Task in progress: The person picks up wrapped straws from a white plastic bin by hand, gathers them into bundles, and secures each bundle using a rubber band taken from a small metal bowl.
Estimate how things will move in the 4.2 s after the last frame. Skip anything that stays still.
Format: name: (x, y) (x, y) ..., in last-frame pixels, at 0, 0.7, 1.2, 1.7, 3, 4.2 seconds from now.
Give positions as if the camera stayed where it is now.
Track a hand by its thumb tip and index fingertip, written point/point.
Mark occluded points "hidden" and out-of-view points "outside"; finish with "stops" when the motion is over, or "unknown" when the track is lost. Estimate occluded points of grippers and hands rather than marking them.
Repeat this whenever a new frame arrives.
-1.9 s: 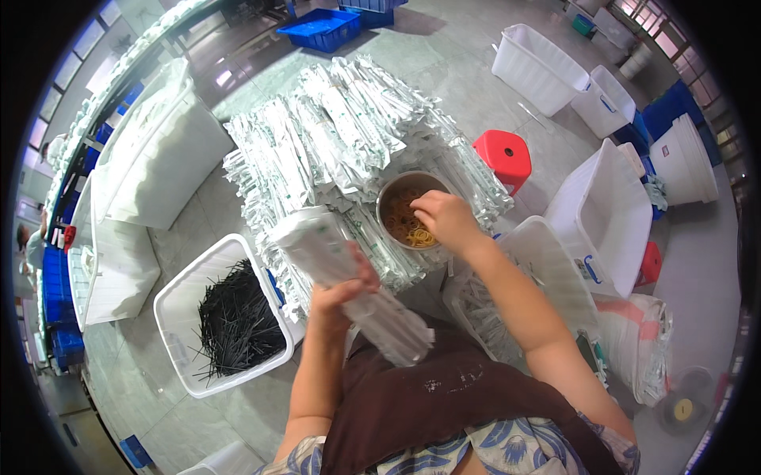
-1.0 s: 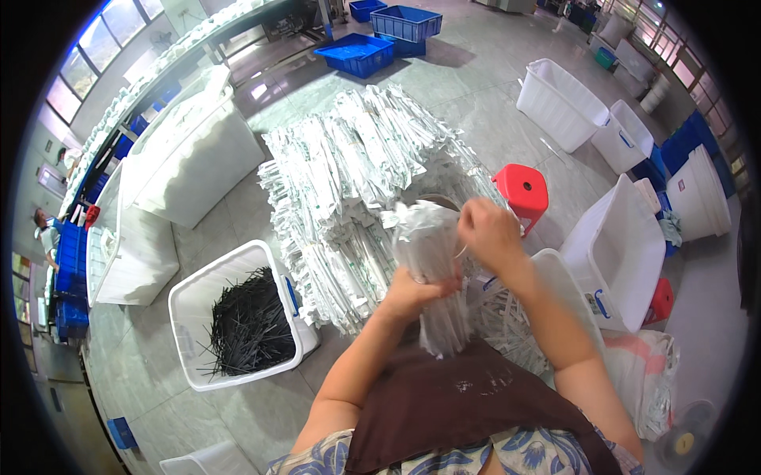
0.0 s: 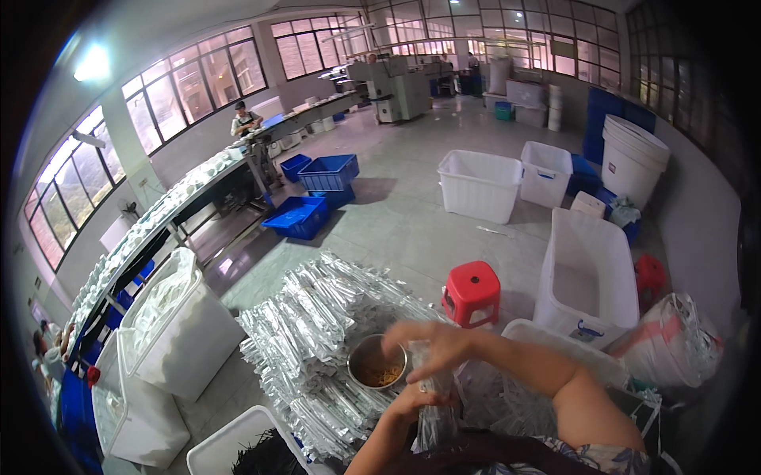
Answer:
bundle of wrapped straws: (434, 398) (272, 343) (321, 310) hidden hidden hidden
left hand: (440, 400)/(453, 387) (309, 366)/(286, 356) (326, 318)/(299, 316) (429, 410)/(427, 396) (477, 444)/(471, 443) (532, 419)/(539, 425)
right hand: (412, 372)/(389, 354) (393, 375)/(392, 353) (440, 393)/(442, 382) (512, 464)/(519, 464) (539, 442)/(539, 447) (533, 448)/(535, 442)

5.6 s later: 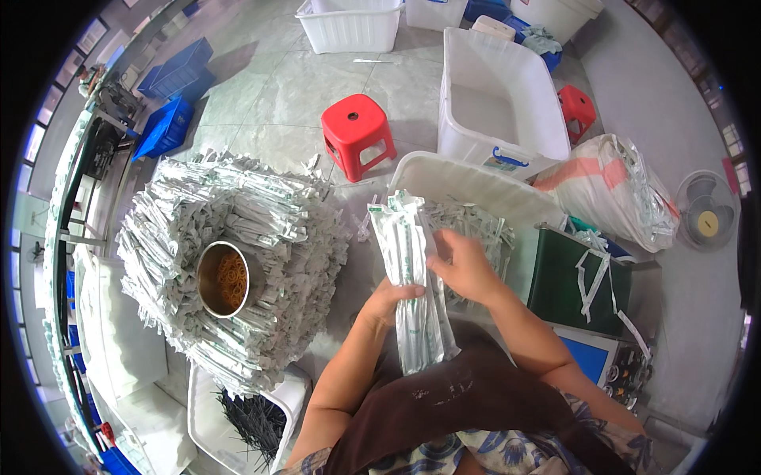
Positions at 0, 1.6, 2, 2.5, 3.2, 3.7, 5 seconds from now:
bundle of wrapped straws: (411, 283) (227, 365) (221, 343) (239, 309) (258, 325) (285, 322) (132, 234)
yellow rubber band: hidden hidden (242, 258) (234, 285) hidden hidden (106, 218)
left hand: (418, 290)/(427, 267) (242, 374)/(232, 350) (231, 348)/(222, 324) (251, 303)/(238, 285) (269, 347)/(276, 312) (314, 316)/(306, 278) (162, 270)/(156, 260)
right hand: (428, 252)/(434, 241) (252, 258)/(258, 256) (241, 258)/(238, 254) (233, 286)/(222, 275) (285, 269)/(264, 262) (244, 299)/(203, 283) (127, 247)/(108, 197)

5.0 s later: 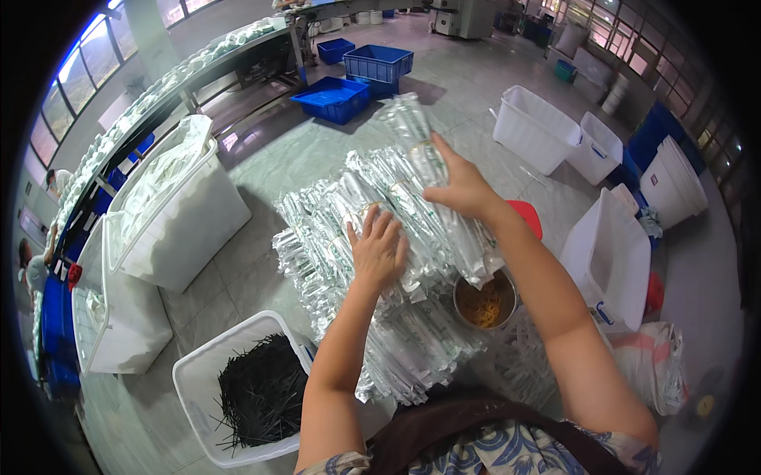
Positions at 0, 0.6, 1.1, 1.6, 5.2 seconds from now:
small metal bowl of rubber bands: (484, 299) (484, 299) (560, 346) hidden hidden
left hand: (407, 237)/(400, 223) (400, 220)/(400, 201) (363, 222)/(345, 204) (315, 364)/(300, 358) (186, 202)/(190, 198)
right hand: (428, 193)/(437, 134) (490, 241)/(505, 224) (557, 359)/(556, 357) (568, 443)/(567, 442) (38, 247)/(33, 247)

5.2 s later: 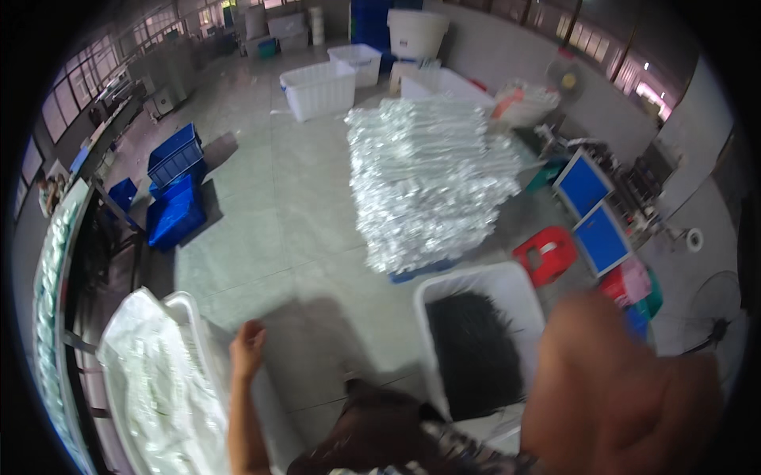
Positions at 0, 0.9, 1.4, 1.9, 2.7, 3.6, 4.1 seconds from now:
left hand: (262, 332)/(257, 324) (225, 150)/(225, 148) (199, 216)/(195, 225) (227, 104)/(226, 105) (237, 80)/(236, 81) (247, 66)/(247, 68) (247, 17)/(251, 15)

